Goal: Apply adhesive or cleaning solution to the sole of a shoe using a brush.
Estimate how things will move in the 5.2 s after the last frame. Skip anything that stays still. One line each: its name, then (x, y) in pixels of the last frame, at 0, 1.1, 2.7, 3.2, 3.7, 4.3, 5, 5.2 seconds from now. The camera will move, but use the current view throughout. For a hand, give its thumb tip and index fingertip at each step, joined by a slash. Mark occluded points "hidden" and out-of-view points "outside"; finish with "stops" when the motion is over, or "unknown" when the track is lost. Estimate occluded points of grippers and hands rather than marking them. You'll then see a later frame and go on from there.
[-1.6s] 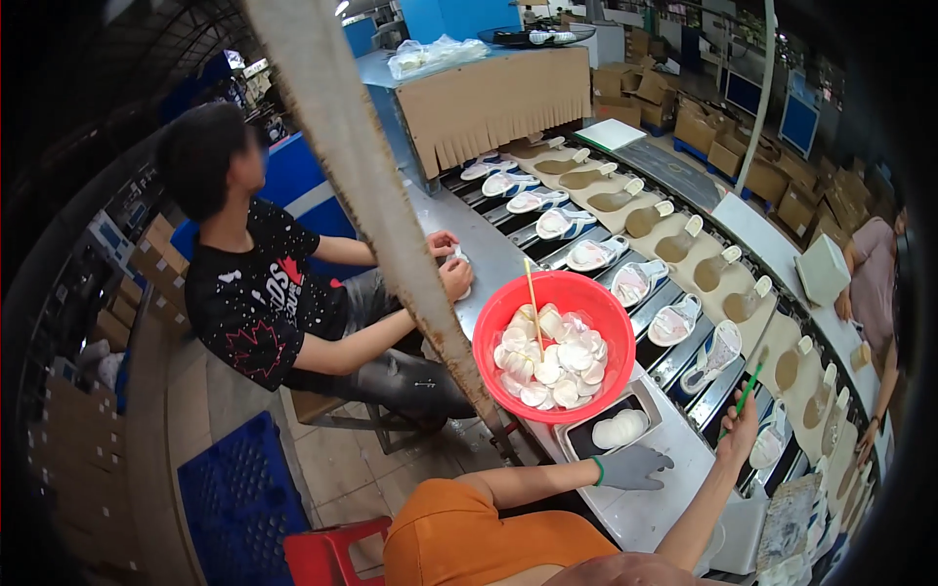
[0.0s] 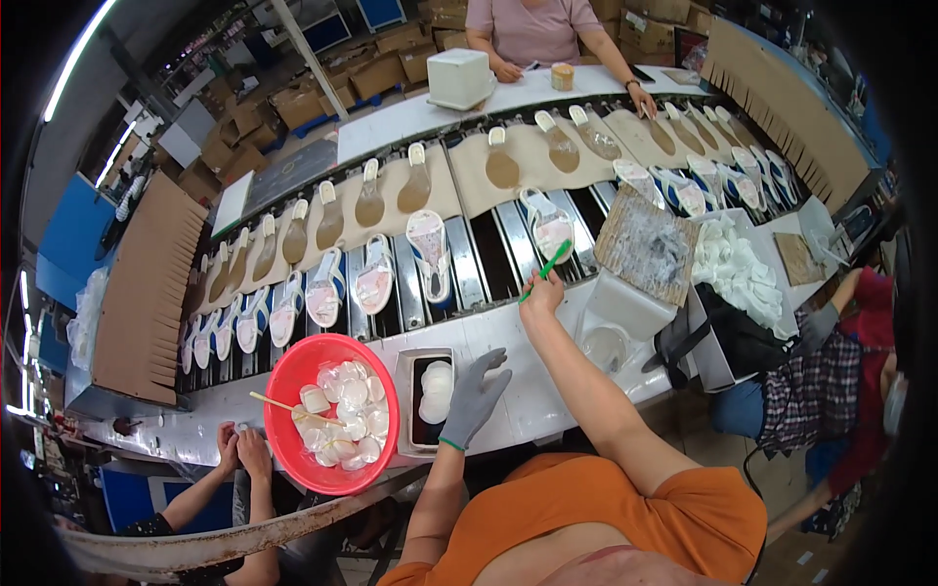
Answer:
green toothbrush: (547, 268) (583, 336) (598, 332) (599, 346) (596, 341) (588, 336) (626, 361) (623, 365)
white sandal on blue shoe last: (429, 253) (429, 253) (429, 253) (414, 254) (401, 233) (510, 357) (525, 404) (522, 407)
left hand: (508, 376)/(502, 352) (291, 447)/(293, 438) (258, 525)/(248, 520) (430, 264)/(375, 254) (422, 246)/(363, 241) (475, 381)/(466, 311) (542, 412)/(518, 385) (556, 413)/(530, 385)
right hand: (531, 271)/(542, 264) (586, 361)/(572, 356) (593, 360)/(571, 362) (610, 364)/(590, 364) (597, 360)/(581, 356) (573, 350)/(568, 369) (642, 373)/(644, 365) (640, 377)/(640, 366)

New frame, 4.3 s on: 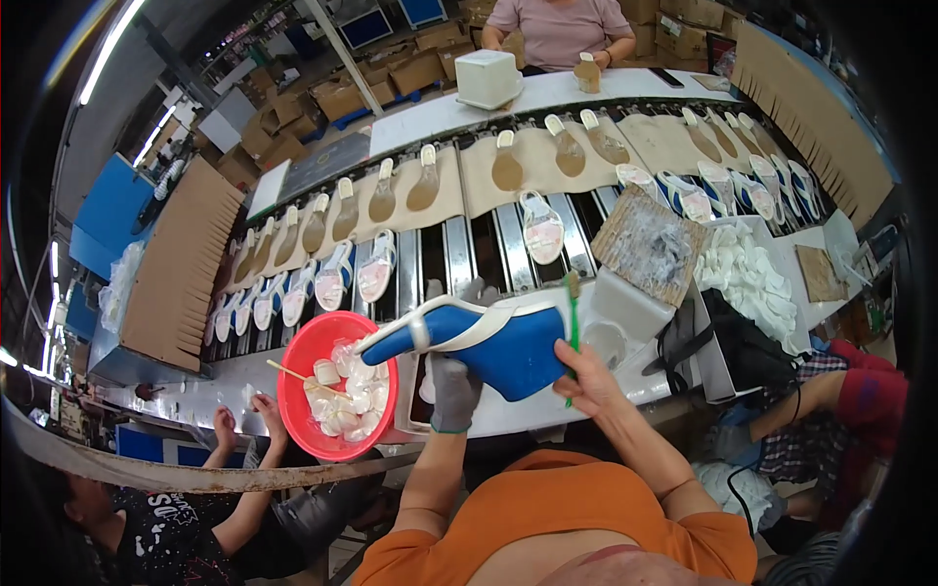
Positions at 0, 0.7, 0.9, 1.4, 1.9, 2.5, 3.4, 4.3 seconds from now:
green toothbrush: (573, 330) (620, 361) (616, 365) (617, 363) (556, 386) (566, 367) (571, 342) (542, 401)
white sandal on blue shoe last: (476, 340) (507, 390) (506, 394) (521, 396) (528, 400) (528, 403) (528, 400) (535, 395)
left hand: (442, 360)/(450, 295) (528, 403)/(508, 374) (542, 406)/(520, 375) (549, 403)/(526, 370) (547, 409)/(534, 380) (545, 416)/(550, 394) (529, 417)/(557, 403) (528, 422)/(547, 404)
right hand: (556, 342)/(551, 361) (635, 375)/(638, 366) (633, 379)/(634, 368) (619, 375)/(613, 374) (572, 398)/(571, 390) (579, 380)/(580, 373) (586, 353)/(589, 347) (565, 412)/(562, 399)

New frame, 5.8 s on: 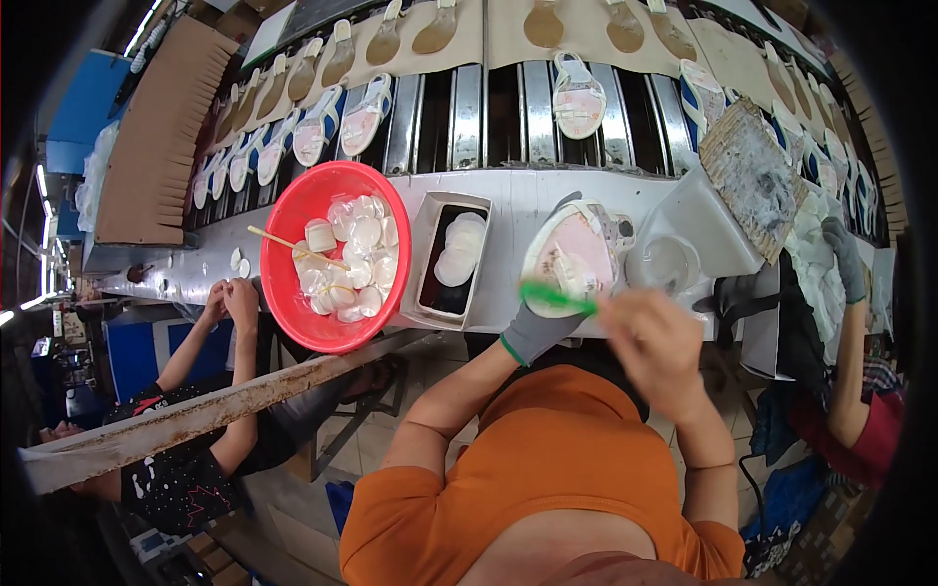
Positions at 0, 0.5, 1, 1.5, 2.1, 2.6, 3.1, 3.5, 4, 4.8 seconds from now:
green toothbrush: (569, 300) (599, 286) (686, 273) (677, 286) (661, 278) (660, 227) (661, 267) (646, 287) (621, 336) (614, 302)
white sandal on blue shoe last: (575, 256) (565, 228) (529, 216) (535, 270) (601, 285) (615, 288) (608, 288) (596, 278) (582, 262) (586, 226)
left hand: (592, 304)/(581, 252) (586, 274)/(586, 240) (551, 257)/(548, 225) (499, 234)/(529, 214) (580, 268)/(598, 254) (602, 292)/(607, 255) (586, 272)/(603, 255) (568, 251)/(592, 245) (549, 234)/(576, 225) (547, 187)/(577, 184)
right hand: (603, 330)/(607, 318) (612, 311)/(615, 305) (685, 298)/(690, 289) (690, 305)/(684, 307) (678, 294)/(677, 285) (681, 250)/(683, 244) (682, 280)/(685, 263) (674, 294)/(683, 284) (655, 337)/(661, 327) (635, 333)/(645, 321)

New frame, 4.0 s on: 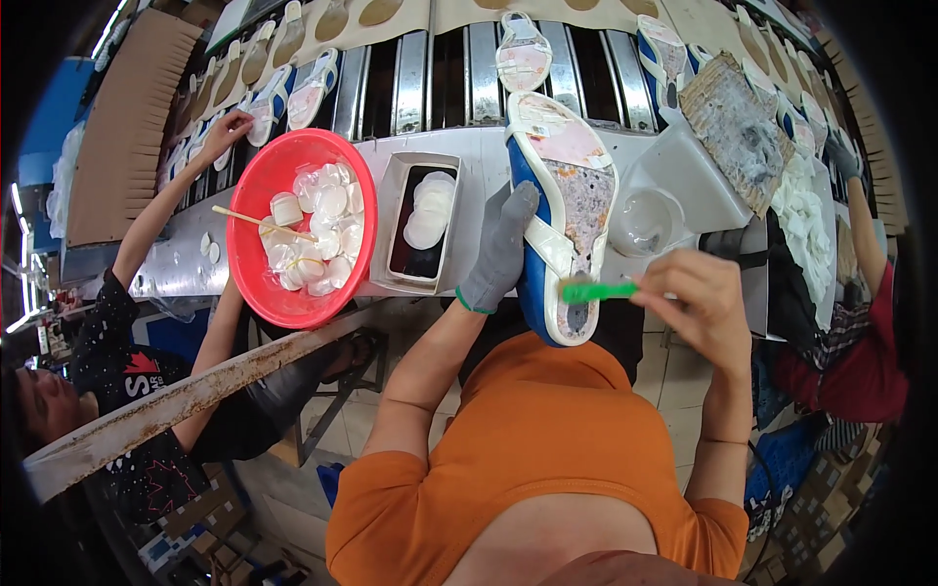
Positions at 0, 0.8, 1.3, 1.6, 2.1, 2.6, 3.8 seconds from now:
green toothbrush: (610, 292) (601, 255) (601, 319) (656, 247) (651, 185) (641, 208) (821, 177)
white sandal on blue shoe last: (563, 215) (567, 178) (543, 163) (527, 161) (563, 187) (576, 167) (540, 212)
left hand: (526, 184)/(555, 177) (523, 135)/(555, 135) (491, 124)/(528, 103) (471, 147)/(492, 110) (508, 170)/(541, 144) (529, 132)/(564, 131) (509, 197)/(491, 166)
right hand: (646, 292)/(652, 281) (625, 288)/(636, 275) (636, 308)/(646, 293) (671, 271)/(675, 266) (679, 199)/(687, 194) (665, 229)/(676, 221) (806, 190)/(811, 185)

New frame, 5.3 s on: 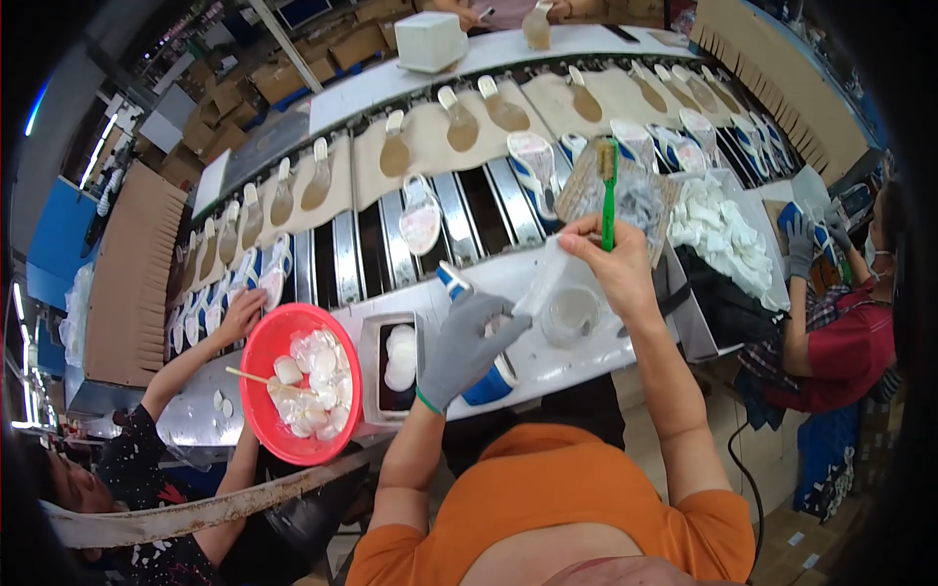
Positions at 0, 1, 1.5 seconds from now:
green toothbrush: (608, 202) (619, 220) (648, 239)
clear plastic film: (545, 281) (547, 285) (585, 317)
left hand: (523, 324)/(516, 320) (489, 334)/(485, 320) (482, 330)/(458, 320)
right hand: (563, 240)/(564, 236) (565, 261)/(570, 256) (597, 287)/(602, 276)

